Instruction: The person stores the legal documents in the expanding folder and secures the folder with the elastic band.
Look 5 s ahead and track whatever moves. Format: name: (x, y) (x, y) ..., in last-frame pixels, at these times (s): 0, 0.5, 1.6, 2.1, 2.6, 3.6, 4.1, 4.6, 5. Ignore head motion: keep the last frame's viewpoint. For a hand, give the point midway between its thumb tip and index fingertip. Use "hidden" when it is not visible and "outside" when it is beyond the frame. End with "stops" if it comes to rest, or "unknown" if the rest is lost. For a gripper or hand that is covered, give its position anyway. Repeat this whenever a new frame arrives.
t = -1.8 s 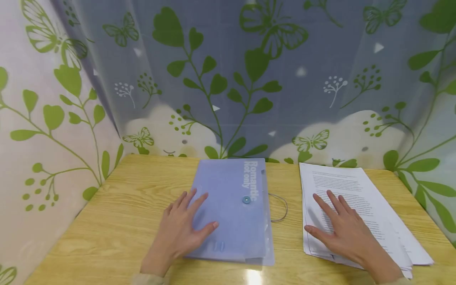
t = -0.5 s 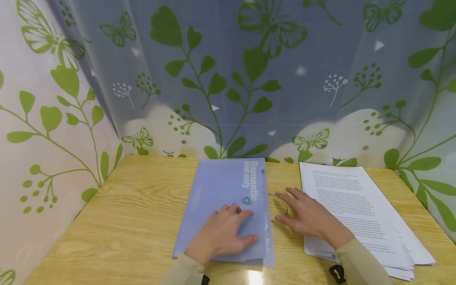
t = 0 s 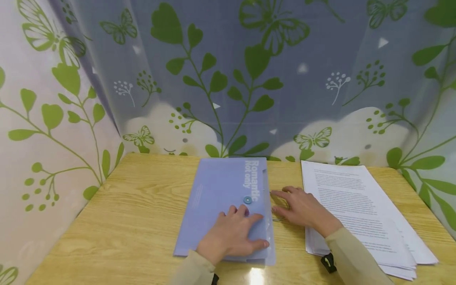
left hand: (264, 225) (269, 231) (260, 213) (255, 211) (255, 199) (244, 190) (234, 184) (227, 180) (224, 181)

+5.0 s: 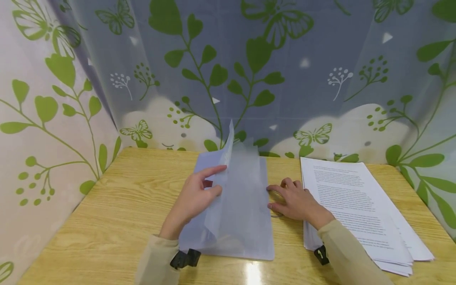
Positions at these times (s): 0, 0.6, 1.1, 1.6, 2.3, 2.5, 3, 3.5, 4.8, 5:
left hand: (223, 176) (227, 179) (227, 181) (231, 182) (228, 183) stops
right hand: (266, 194) (276, 189) (295, 188) (315, 190) (338, 195) (344, 197) (361, 199) (370, 203) (367, 208) (365, 207)

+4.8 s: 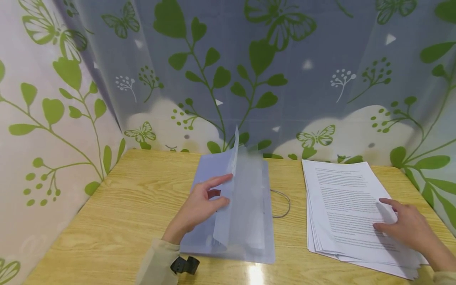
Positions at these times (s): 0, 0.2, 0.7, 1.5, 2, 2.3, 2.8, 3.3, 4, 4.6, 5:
sheaf of printed documents: (353, 207) (354, 206) (354, 205) (350, 207) (350, 207) (350, 204) (351, 200) (350, 196) (344, 189) (332, 187) (327, 186)
right hand: (371, 210) (369, 209) (368, 205) (372, 207) (375, 207) (377, 206) (375, 201) (374, 202) (371, 199) (360, 196) (355, 195)

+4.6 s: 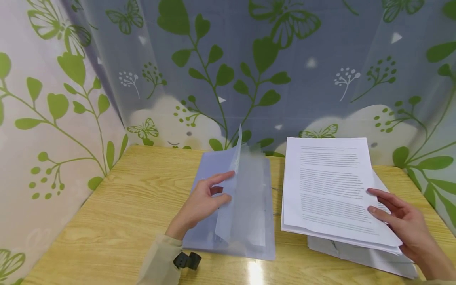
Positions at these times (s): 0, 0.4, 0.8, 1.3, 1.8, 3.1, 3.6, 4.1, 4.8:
sheaf of printed documents: (333, 186) (328, 185) (320, 185) (310, 184) (299, 187) (279, 190) (279, 190) (274, 187) (265, 190)
right hand: (361, 195) (356, 194) (349, 193) (339, 191) (329, 192) (308, 188) (307, 185) (302, 180) (292, 181)

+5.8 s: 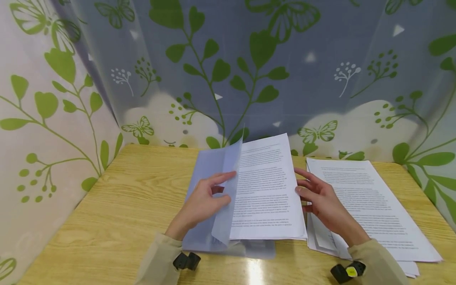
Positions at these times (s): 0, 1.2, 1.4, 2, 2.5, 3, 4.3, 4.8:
sheaf of printed documents: (259, 190) (247, 192) (244, 192) (239, 192) (235, 192) (232, 192) (223, 194) (222, 193)
right hand: (293, 175) (279, 176) (277, 176) (271, 176) (267, 176) (263, 176) (255, 178) (253, 176)

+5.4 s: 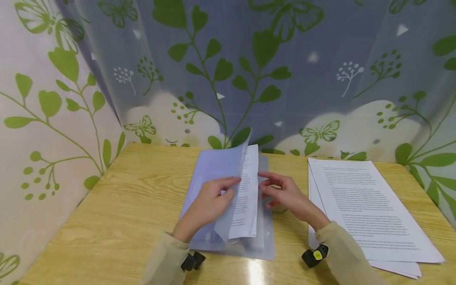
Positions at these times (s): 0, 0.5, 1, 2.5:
right hand: (258, 179) (279, 181) (314, 187) (376, 202)

